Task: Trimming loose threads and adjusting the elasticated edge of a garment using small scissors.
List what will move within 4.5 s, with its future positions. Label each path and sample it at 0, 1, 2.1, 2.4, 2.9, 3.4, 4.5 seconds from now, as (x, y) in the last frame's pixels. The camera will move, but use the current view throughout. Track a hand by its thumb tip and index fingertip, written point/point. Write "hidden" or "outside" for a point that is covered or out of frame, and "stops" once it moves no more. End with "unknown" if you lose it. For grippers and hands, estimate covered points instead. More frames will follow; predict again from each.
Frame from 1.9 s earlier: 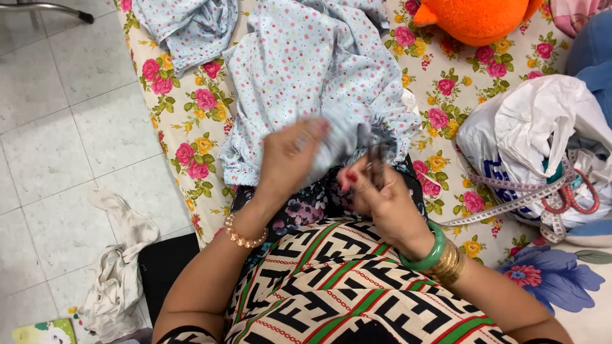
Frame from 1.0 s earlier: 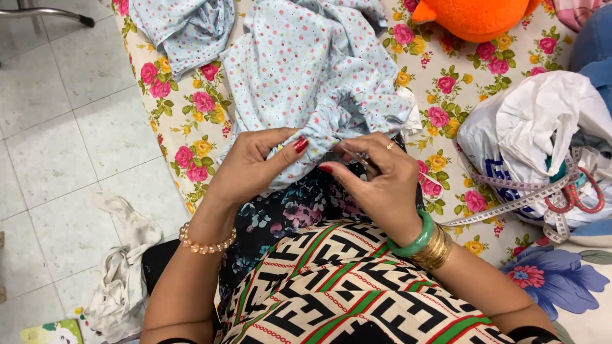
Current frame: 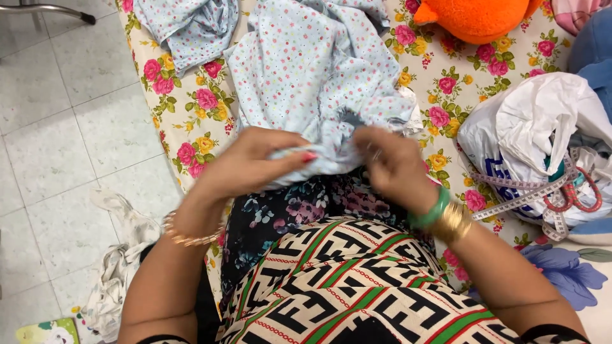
small metal thread scissors: (374, 153) hidden hidden hidden (425, 147) stops
left hand: (303, 156)/(315, 154) (284, 155)/(292, 147) (305, 142)/(324, 149) (299, 153)/(297, 143) (317, 136)/(309, 175) (323, 152)/(315, 141) (321, 149)/(320, 155)
right hand: (373, 154)/(351, 142) (390, 112)/(389, 83) (348, 145)/(327, 141) (357, 135)/(349, 134) (342, 152)/(339, 143) (341, 141)/(336, 140) (350, 142)/(346, 146)

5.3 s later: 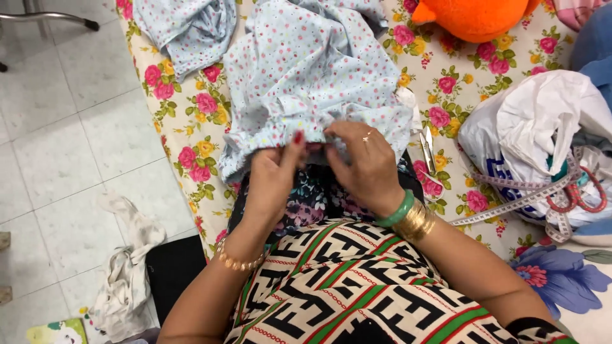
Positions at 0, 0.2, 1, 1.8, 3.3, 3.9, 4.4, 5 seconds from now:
left hand: (300, 134)/(307, 162) (325, 187)/(312, 178) (311, 155)/(314, 160) (309, 149)/(314, 157) (320, 157)/(327, 153) (289, 166)/(299, 159) (348, 211)/(359, 200) (315, 145)/(302, 119)
right hand: (331, 140)/(330, 129) (335, 140)/(331, 136) (334, 166)/(331, 96) (325, 164)/(325, 148) (340, 171)/(338, 183) (322, 181)/(306, 125) (342, 145)/(341, 154) (350, 144)/(359, 155)

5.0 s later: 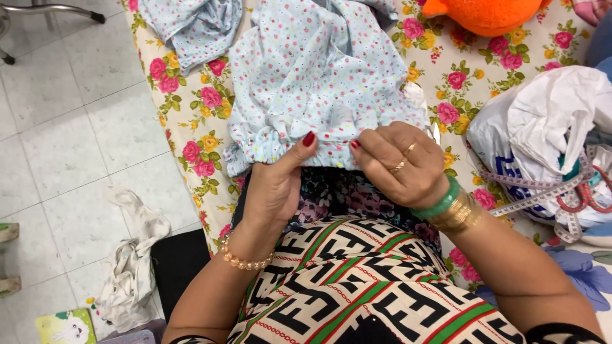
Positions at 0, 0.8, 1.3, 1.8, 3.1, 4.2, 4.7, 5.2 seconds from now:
light blue polka-dot garment with elastic waistband: (323, 86) (314, 83) (318, 80) (320, 81) (324, 84) (309, 86) stops
left hand: (318, 143)/(305, 116) (319, 123)/(310, 120) (313, 134)/(310, 123) (322, 128)/(309, 114) (321, 188)/(315, 186) (305, 164)/(312, 162) (307, 160)/(318, 162) (310, 157)/(317, 161)
right hand: (354, 142)/(362, 153) (337, 133)/(331, 131) (338, 133)/(345, 133) (328, 145)/(339, 125) (334, 131)/(330, 125) (330, 166)/(334, 161) (338, 158)/(334, 164) (340, 153)/(337, 156)

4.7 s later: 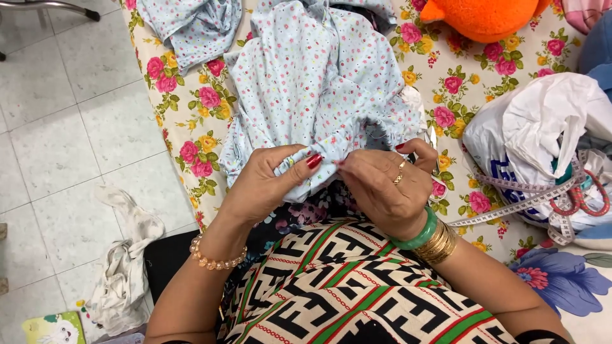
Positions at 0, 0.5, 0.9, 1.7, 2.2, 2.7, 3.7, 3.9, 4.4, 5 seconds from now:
left hand: (310, 163)/(321, 164) (314, 160)/(320, 164) (317, 162)/(323, 164) (310, 159)/(316, 171) (315, 161)/(325, 155) (290, 155)/(295, 154) (295, 166)/(284, 183) (294, 161)/(273, 181) (224, 78)/(241, 62) (311, 143)/(325, 158)
right hand: (342, 161)/(339, 166) (344, 156)/(341, 159) (346, 155)/(340, 160) (389, 140)/(376, 154) (425, 135)/(431, 131) (487, 99)/(485, 81) (407, 138)/(388, 138) (402, 134)/(418, 152) (390, 86)/(369, 91) (382, 157)/(384, 161)

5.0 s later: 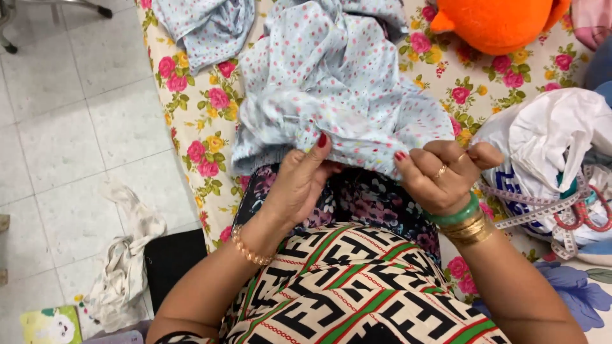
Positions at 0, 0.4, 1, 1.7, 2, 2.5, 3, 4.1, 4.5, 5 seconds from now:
left hand: (322, 140)/(335, 156) (330, 145)/(341, 185) (344, 170)/(335, 196) (338, 163)/(339, 179) (340, 166)/(330, 186) (346, 171)/(341, 183) (328, 150)/(320, 169) (332, 153)/(328, 183) (282, 137)/(286, 158) (314, 159)/(306, 185)
right hand: (394, 157)/(395, 161) (385, 164)/(385, 133) (362, 146)/(359, 147) (435, 120)/(440, 108) (361, 157)/(379, 118) (373, 150)/(374, 145) (386, 185)/(374, 195) (371, 146)/(366, 156) (392, 148)/(391, 158) (340, 150)/(340, 135)

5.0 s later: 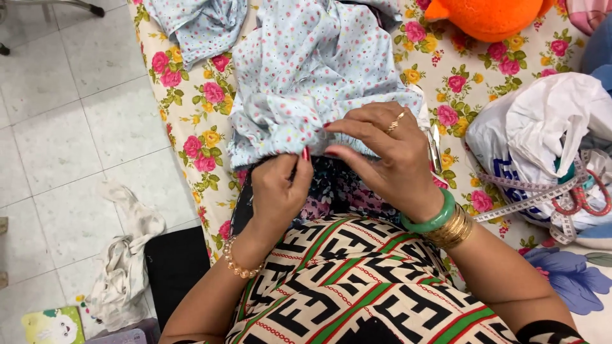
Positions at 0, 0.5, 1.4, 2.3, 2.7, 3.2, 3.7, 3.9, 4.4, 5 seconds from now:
light blue polka-dot garment with elastic waistband: (319, 84) (318, 87) (314, 87) (355, 66) (325, 100) (310, 101) (312, 97) (314, 97) stops
left hand: (307, 154)/(300, 181) (302, 157)/(310, 166) (293, 146)/(310, 141) (245, 103)/(243, 112) (273, 162)/(270, 162) (259, 156)/(273, 150) (289, 150)/(296, 154) (291, 149)/(301, 149) (278, 138)/(294, 143) (288, 144)/(302, 146)
right hand: (331, 144)/(331, 129) (334, 139)/(331, 147) (310, 224)/(328, 164) (495, 45)/(522, 37) (440, 88)/(444, 54) (318, 137)/(324, 143) (321, 144)/(322, 148) (311, 149)/(315, 146) (368, 134)/(358, 137) (316, 149)/(319, 153)

